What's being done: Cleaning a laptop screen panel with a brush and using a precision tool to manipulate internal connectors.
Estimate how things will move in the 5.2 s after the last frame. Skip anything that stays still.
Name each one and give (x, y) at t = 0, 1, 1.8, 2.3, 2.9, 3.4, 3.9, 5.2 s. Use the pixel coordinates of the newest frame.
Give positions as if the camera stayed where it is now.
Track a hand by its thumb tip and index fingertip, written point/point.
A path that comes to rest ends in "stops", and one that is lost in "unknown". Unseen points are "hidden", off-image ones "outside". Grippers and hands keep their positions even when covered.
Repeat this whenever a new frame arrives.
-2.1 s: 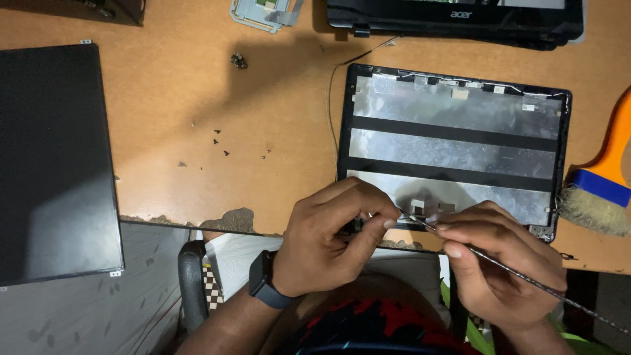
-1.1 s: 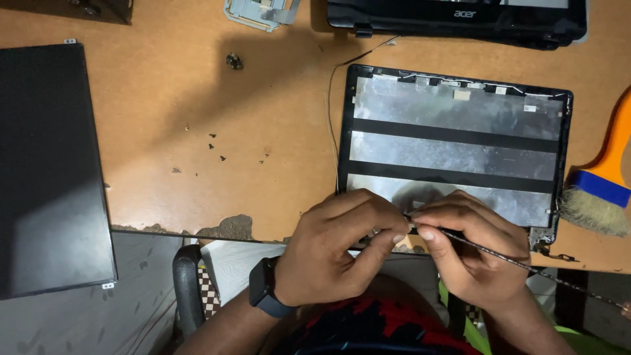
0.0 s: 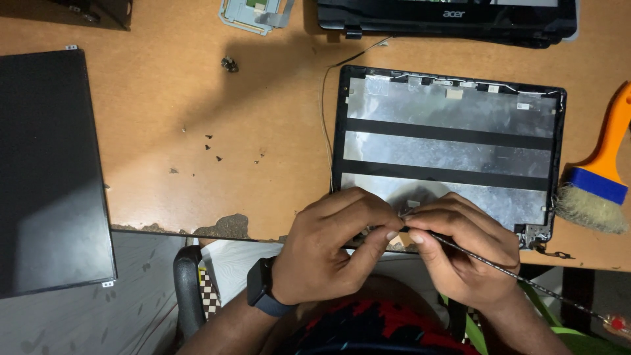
long thin screwdriver with red handle: (523, 279) (515, 273) (503, 262) (507, 266) (515, 274) stops
left hand: (389, 224)/(400, 226) (378, 224)/(404, 224) (377, 237)/(393, 237) (381, 238)/(397, 236) (386, 231)/(411, 227) (383, 227)/(404, 224) (383, 227)/(405, 227) (388, 229)/(407, 227)

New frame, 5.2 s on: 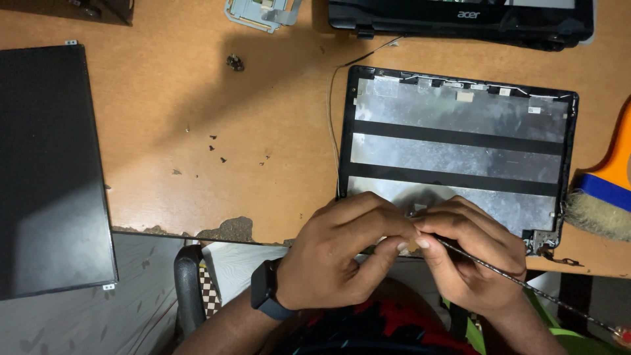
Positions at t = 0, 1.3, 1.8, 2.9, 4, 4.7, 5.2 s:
long thin screwdriver with red handle: (527, 286) (510, 281) (522, 289) (529, 300) (533, 284) outside outside
left hand: (399, 236)/(418, 235) (395, 239)/(413, 237) (396, 240)/(415, 236) (383, 234)/(409, 239) (347, 226)/(343, 222) (353, 230)/(357, 226) (355, 226)/(350, 222)
right hand: (418, 233)/(417, 228) (416, 233)/(409, 221) (418, 230)/(412, 226) (416, 232)/(413, 224) (426, 229)/(421, 222) (585, 309)/(556, 283) outside

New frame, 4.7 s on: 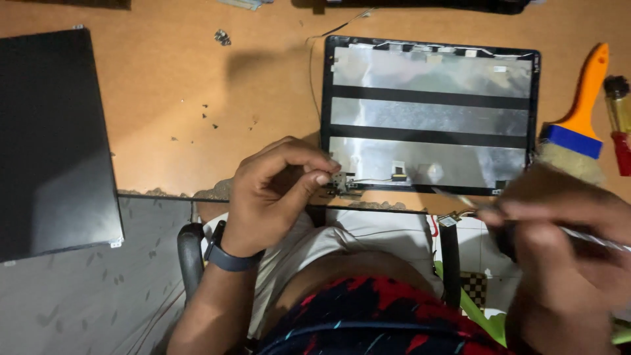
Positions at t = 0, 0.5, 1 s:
long thin screwdriver with red handle: (582, 236) outside hidden
left hand: (327, 171)/(331, 168) (331, 172)/(326, 169) (342, 177)/(336, 177)
right hand: (532, 222)/(509, 206) outside (621, 153)/(608, 133)

